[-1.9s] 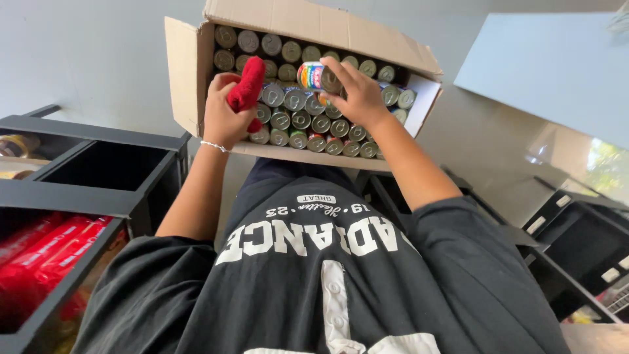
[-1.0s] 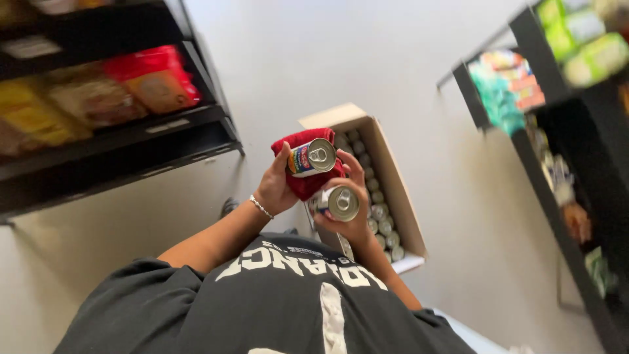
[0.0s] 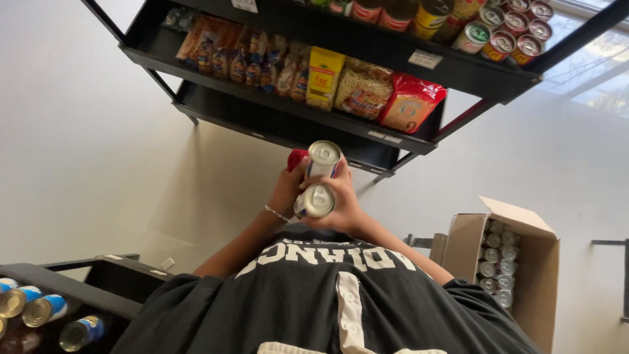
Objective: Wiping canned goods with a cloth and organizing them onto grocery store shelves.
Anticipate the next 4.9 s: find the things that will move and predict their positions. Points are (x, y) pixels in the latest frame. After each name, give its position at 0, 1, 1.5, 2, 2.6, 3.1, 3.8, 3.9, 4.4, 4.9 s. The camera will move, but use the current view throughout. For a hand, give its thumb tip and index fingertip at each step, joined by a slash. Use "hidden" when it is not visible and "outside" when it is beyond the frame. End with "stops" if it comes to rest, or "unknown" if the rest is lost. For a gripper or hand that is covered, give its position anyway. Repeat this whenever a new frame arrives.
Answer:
red cloth: (298, 159) (310, 19) outside outside outside outside (226, 21) (221, 14) outside (255, 6)
small can with colorful label: (322, 161) (306, 59) (283, 8) (283, 8) (285, 16) (285, 22) (273, 9) (269, 3) outside outside
small can with colorful label: (316, 202) (319, 105) (303, 54) (293, 54) (294, 62) (296, 67) (296, 63) (298, 55) (300, 52) (301, 58)
left hand: (304, 162)/(313, 178) (306, 22)/outside outside outside (298, 2)/outside outside (258, 33)/(291, 6) (253, 21)/(285, 2) outside outside
right hand: (306, 220)/(305, 187) (321, 123)/(304, 90) (297, 75)/(286, 51) (280, 74)/(280, 50) (285, 80)/(284, 56) (286, 86)/(284, 62) (291, 86)/(285, 61) (291, 76)/(287, 50) (285, 74)/(290, 45) (284, 77)/(291, 49)

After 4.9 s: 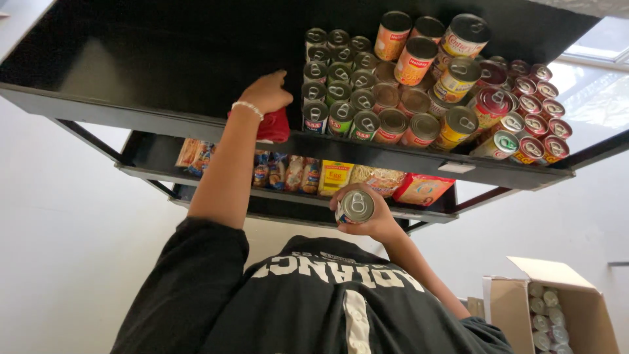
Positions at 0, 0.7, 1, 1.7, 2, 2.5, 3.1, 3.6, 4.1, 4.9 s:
red cloth: (272, 125) (283, 109) (286, 93) (362, 173) (358, 175) (315, 198) (233, 163) (212, 156) (238, 98) (444, 274)
small can with colorful label: (355, 206) (350, 203) (342, 206) (361, 197) (350, 206) (336, 195) (312, 157) (257, 144) (296, 70) hidden
left hand: (288, 97)/(281, 70) (310, 78)/(308, 64) (316, 64)/(317, 36) (358, 212)/(382, 164) (372, 193)/(377, 162) (308, 164)/(326, 168) (234, 163)/(231, 129) (250, 152)/(253, 117) (297, 79)/(291, 53) (450, 269)/(464, 239)
right hand: (339, 228)/(341, 197) (333, 226)/(337, 196) (327, 224)/(332, 198) (341, 197)/(347, 168) (336, 213)/(337, 179) (321, 225)/(321, 180) (320, 147)/(303, 142) (288, 146)/(278, 135) (284, 173)/(299, 144) (446, 277)/(446, 266)

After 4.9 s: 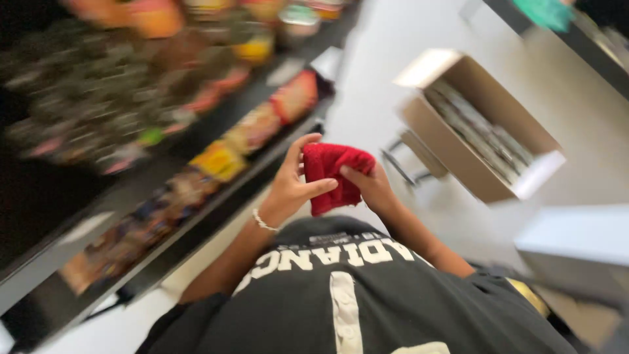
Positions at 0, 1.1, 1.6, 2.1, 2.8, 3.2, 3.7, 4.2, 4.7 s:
red cloth: (334, 175) (509, 91) (503, 137) (495, 137) (480, 128) (524, 109) (605, 63) (521, 70) (427, 146)
small can with colorful label: hidden hidden hidden (506, 120) (515, 129) (542, 94) (611, 51) (512, 101) (407, 171)
small can with white and blue label: hidden hidden (547, 130) (516, 133) (555, 127) (576, 123) outside (533, 121) (427, 136)
left hand: (327, 176)/(319, 141) (533, 83)/(517, 86) (517, 131)/(513, 112) (509, 130)/(502, 117) (517, 134)/(507, 130) (536, 97)/(532, 91) (621, 33)/(603, 29) (528, 86)/(504, 58) (445, 164)/(413, 136)
right hand: (342, 171)/(336, 161) (539, 121)/(542, 120) (537, 135)/(542, 120) (511, 140)/(516, 126) (553, 129)/(565, 126) (581, 118)/(565, 116) outside/(613, 80) (540, 144)/(509, 127) (437, 136)/(413, 156)

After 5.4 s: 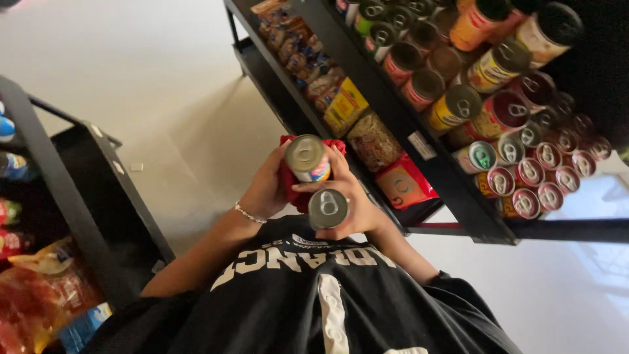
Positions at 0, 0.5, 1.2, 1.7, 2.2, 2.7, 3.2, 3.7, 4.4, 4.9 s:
red cloth: (293, 177) (247, 142) (206, 6) outside outside outside outside outside outside outside
small can with colorful label: (309, 160) (278, 110) (254, 25) outside outside outside stops
small can with white and blue label: (328, 209) (284, 154) (263, 76) (291, 17) outside outside outside outside outside outside
left hand: (284, 143)/(311, 146) (262, 100)/(278, 112) (224, 22)/outside outside outside outside outside outside outside outside
right hand: (319, 235)/(300, 187) (278, 181)/(265, 137) (248, 93)/(253, 71) (267, 30)/(287, 7) outside (354, 12)/outside outside (314, 0)/outside (304, 5)/outside (300, 7)/outside

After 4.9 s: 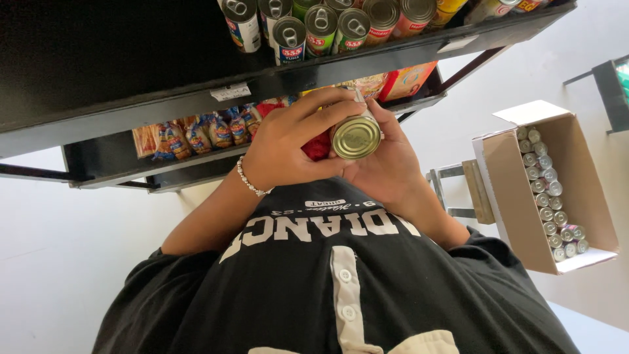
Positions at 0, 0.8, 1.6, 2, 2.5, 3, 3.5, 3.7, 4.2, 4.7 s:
red cloth: (316, 145) (312, 140) (292, 131) (339, 135) (290, 114) (272, 136) (297, 80) (299, 77) (326, 117) (313, 132)
small can with colorful label: (242, 24) (242, 24) (242, 24) (242, 24) (242, 24) (242, 24) (242, 24) (242, 24) (242, 24) (243, 5)
small can with white and blue label: (354, 130) (348, 126) (373, 125) (355, 139) (310, 155) (330, 116) (321, 111) (304, 119) (244, 33) (257, 37)
left hand: (344, 162)/(357, 108) (338, 161)/(352, 107) (319, 134)/(317, 115) (362, 161)/(369, 108) (283, 96)/(305, 102) (262, 103)/(268, 102) (297, 110)/(271, 66) (320, 153)/(310, 84) (261, 54)/outside (268, 58)/outside
right hand: (375, 103)/(342, 104) (371, 107)/(335, 109) (393, 121)/(362, 113) (323, 155)/(330, 125) (294, 172)/(290, 130) (317, 141)/(299, 81) (315, 118)/(307, 96) (306, 110)/(297, 89) (325, 109)/(314, 99) (311, 126)/(308, 70)

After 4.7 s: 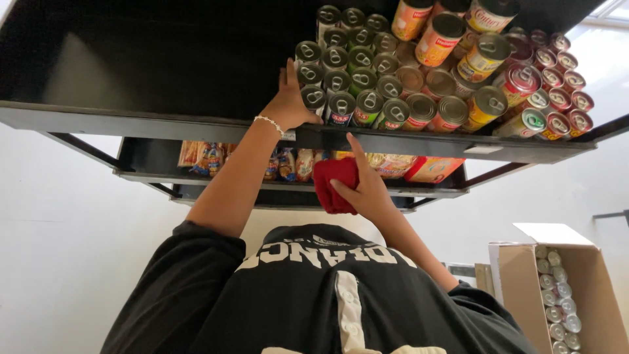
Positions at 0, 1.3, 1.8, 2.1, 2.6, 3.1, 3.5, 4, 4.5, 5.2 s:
red cloth: (335, 184) (316, 159) (316, 159) (326, 191) (454, 331) outside outside outside outside outside
small can with colorful label: (308, 53) (304, 13) (304, 16) hidden hidden hidden hidden hidden hidden hidden
small can with colorful label: (310, 75) (310, 34) (311, 31) hidden hidden hidden hidden hidden hidden hidden
small can with white and blue label: (313, 99) (309, 60) (307, 59) (308, 66) hidden hidden hidden hidden hidden hidden
left hand: (316, 117)/(292, 57) (315, 88)/(303, 37) (308, 84)/(299, 29) (302, 119)/(293, 98) (455, 336)/(477, 322) outside outside outside outside outside
right hand: (335, 179)/(346, 134) (321, 158)/(327, 142) (321, 160)/(326, 143) (334, 194)/(345, 175) (449, 330)/(465, 322) outside outside outside outside outside

